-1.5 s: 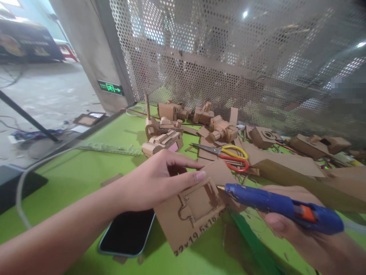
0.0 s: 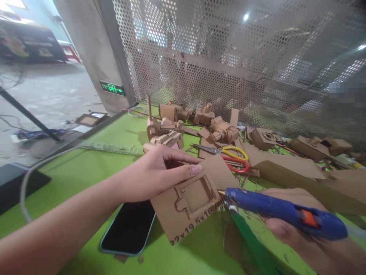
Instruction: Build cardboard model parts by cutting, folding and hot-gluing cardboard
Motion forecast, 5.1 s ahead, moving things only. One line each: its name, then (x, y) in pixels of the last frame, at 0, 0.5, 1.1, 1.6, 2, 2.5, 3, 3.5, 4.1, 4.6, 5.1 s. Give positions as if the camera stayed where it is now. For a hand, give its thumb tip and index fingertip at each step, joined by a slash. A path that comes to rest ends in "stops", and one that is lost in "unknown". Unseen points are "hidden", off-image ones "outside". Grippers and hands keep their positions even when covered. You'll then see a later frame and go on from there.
cardboard model with printed dimensions and raised frame: (193, 199) (204, 178) (207, 159) (220, 161) (203, 146) (209, 148) (209, 148) (209, 147) stops
blue hot glue gun: (286, 212) (290, 199) (281, 197) (303, 195) (272, 204) (264, 202) (266, 202) (270, 196) (269, 199) (270, 197) (275, 193)
left hand: (204, 168)/(207, 169) (204, 162)/(189, 137) (199, 156)/(188, 143) (208, 160)/(200, 151) (195, 151)/(192, 146) (205, 155)/(192, 144) (205, 156)/(191, 146) (205, 153)/(191, 144) (205, 153)/(191, 143) (205, 153)/(191, 143) (204, 150)/(192, 143)
right hand: (263, 223)/(279, 238) (275, 209)/(262, 216) (266, 214)/(249, 192) (296, 214)/(263, 188) (255, 215)/(249, 204) (244, 211)/(244, 209) (242, 204)/(247, 208) (245, 196)/(249, 201) (242, 195)/(249, 201) (244, 195)/(249, 200) (250, 188)/(254, 198)

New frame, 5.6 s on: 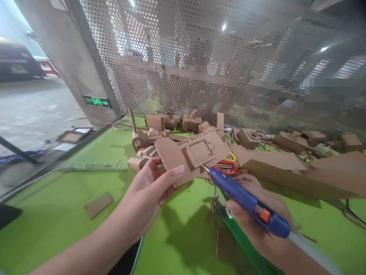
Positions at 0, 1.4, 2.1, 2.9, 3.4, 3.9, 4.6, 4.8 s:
cardboard model with printed dimensions and raised frame: (193, 155) (200, 182) (197, 186) (205, 195) (206, 196) (196, 180) (186, 162) (188, 163)
blue hot glue gun: (247, 200) (258, 185) (256, 197) (267, 182) (264, 177) (253, 163) (224, 176) (231, 189)
left hand: (187, 161)/(177, 155) (211, 189)/(195, 168) (199, 174)/(189, 166) (212, 196)/(201, 174) (218, 203)/(203, 171) (201, 182)/(186, 166) (192, 170)/(180, 157) (188, 167)/(180, 156)
right hand: (224, 201)/(234, 209) (219, 189)/(231, 170) (214, 200)/(233, 169) (223, 189)/(234, 174) (219, 188)/(233, 172) (235, 167)/(236, 165) (222, 183)/(226, 175) (235, 163)/(230, 171)

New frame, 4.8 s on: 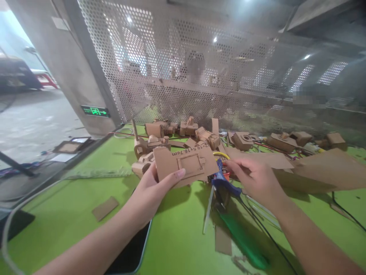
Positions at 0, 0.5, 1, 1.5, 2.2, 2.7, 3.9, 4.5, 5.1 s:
cardboard model with printed dimensions and raised frame: (186, 164) (190, 168) (195, 176) (198, 177) (199, 179) (200, 179) (195, 184) (194, 179) (198, 180)
left hand: (186, 168)/(179, 159) (191, 171)/(180, 163) (201, 190)/(189, 163) (202, 196)/(189, 164) (201, 195)/(191, 165) (193, 202)/(190, 160) (202, 187)/(189, 170) (205, 195)/(191, 168) (203, 187)/(194, 169)
right hand: (227, 163)/(223, 170) (222, 169)/(218, 157) (210, 184)/(217, 159) (211, 181)/(220, 161) (210, 187)/(218, 160) (212, 183)/(216, 157) (208, 187)/(210, 165) (219, 173)/(210, 161) (211, 183)/(213, 158)

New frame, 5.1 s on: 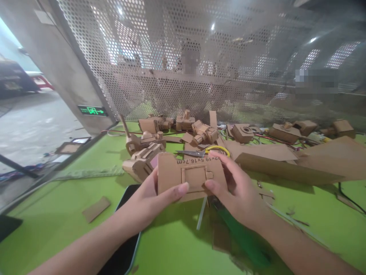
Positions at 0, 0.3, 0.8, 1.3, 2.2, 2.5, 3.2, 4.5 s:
left hand: (194, 186)/(187, 165) (194, 185)/(187, 167) (192, 184)/(187, 165) (193, 189)/(187, 166) (192, 202)/(186, 161) (192, 196)/(185, 165) (186, 199)/(188, 162) (192, 203)/(186, 165)
right hand: (205, 180)/(209, 153) (204, 184)/(207, 160) (208, 182)/(211, 157) (207, 182)/(211, 157) (209, 180)/(212, 155) (208, 183)/(211, 157) stops

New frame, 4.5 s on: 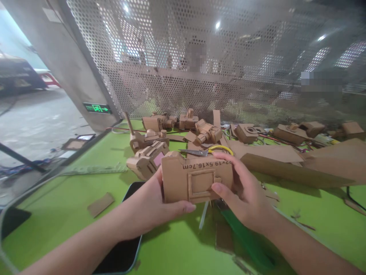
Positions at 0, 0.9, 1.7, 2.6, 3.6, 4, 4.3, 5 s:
cardboard model with printed dimensions and raised frame: (197, 179) (197, 179) (214, 157) (214, 157) (208, 164) (207, 166) (207, 165) (198, 176)
left hand: (196, 201)/(189, 163) (194, 184)/(192, 165) (199, 198)/(185, 204) (200, 230)/(199, 246) (199, 246)/(185, 237) (202, 242)/(186, 240) (205, 239)/(193, 239) (204, 234)/(200, 243)
right hand: (213, 183)/(214, 157) (212, 183)/(213, 158) (228, 163)/(230, 146) (226, 160)/(231, 144) (218, 167)/(222, 150) (217, 168)/(221, 151) (217, 168)/(222, 151) (207, 180)/(211, 160)

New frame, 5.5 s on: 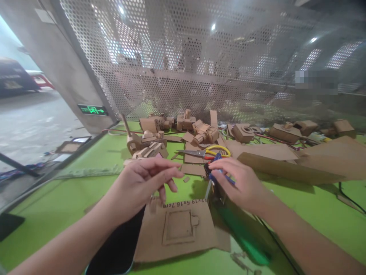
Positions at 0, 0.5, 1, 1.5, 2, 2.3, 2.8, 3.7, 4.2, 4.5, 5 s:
cardboard model with printed dimensions and raised frame: (176, 228) (176, 228) (176, 228) (176, 228) (176, 228) (184, 231) (183, 222) (184, 247) outside stops
small flat cardboard piece: (193, 169) (193, 169) (193, 169) (186, 170) (241, 153) (253, 203) (242, 244) (256, 191) stops
small rectangular cardboard scrap: (222, 238) (222, 238) (222, 238) (222, 238) (222, 238) (222, 238) (222, 238) (224, 221) (209, 208) (200, 200) (183, 185)
green utility knife: (239, 231) (239, 231) (239, 231) (239, 231) (239, 231) (239, 231) (239, 231) (239, 231) (239, 231) (239, 231) (239, 223)
left hand: (183, 171)/(181, 170) (169, 158)/(171, 155) (168, 159)/(170, 161) (169, 160)/(167, 163) (176, 171)/(165, 183) outside/(198, 197) (177, 242)/(199, 199) outside/(209, 221) (203, 229)/(207, 216) (190, 193)/(189, 206) (181, 176)/(180, 172)
right hand: (213, 173)/(208, 173) (243, 147)/(258, 165) (214, 170)/(210, 171) (189, 178)/(189, 167) (251, 154)/(243, 152) (263, 208)/(258, 207) (265, 238)/(240, 234) (227, 221)/(221, 227) (210, 212)/(196, 205) (216, 216)/(208, 194) (233, 217)/(232, 219)

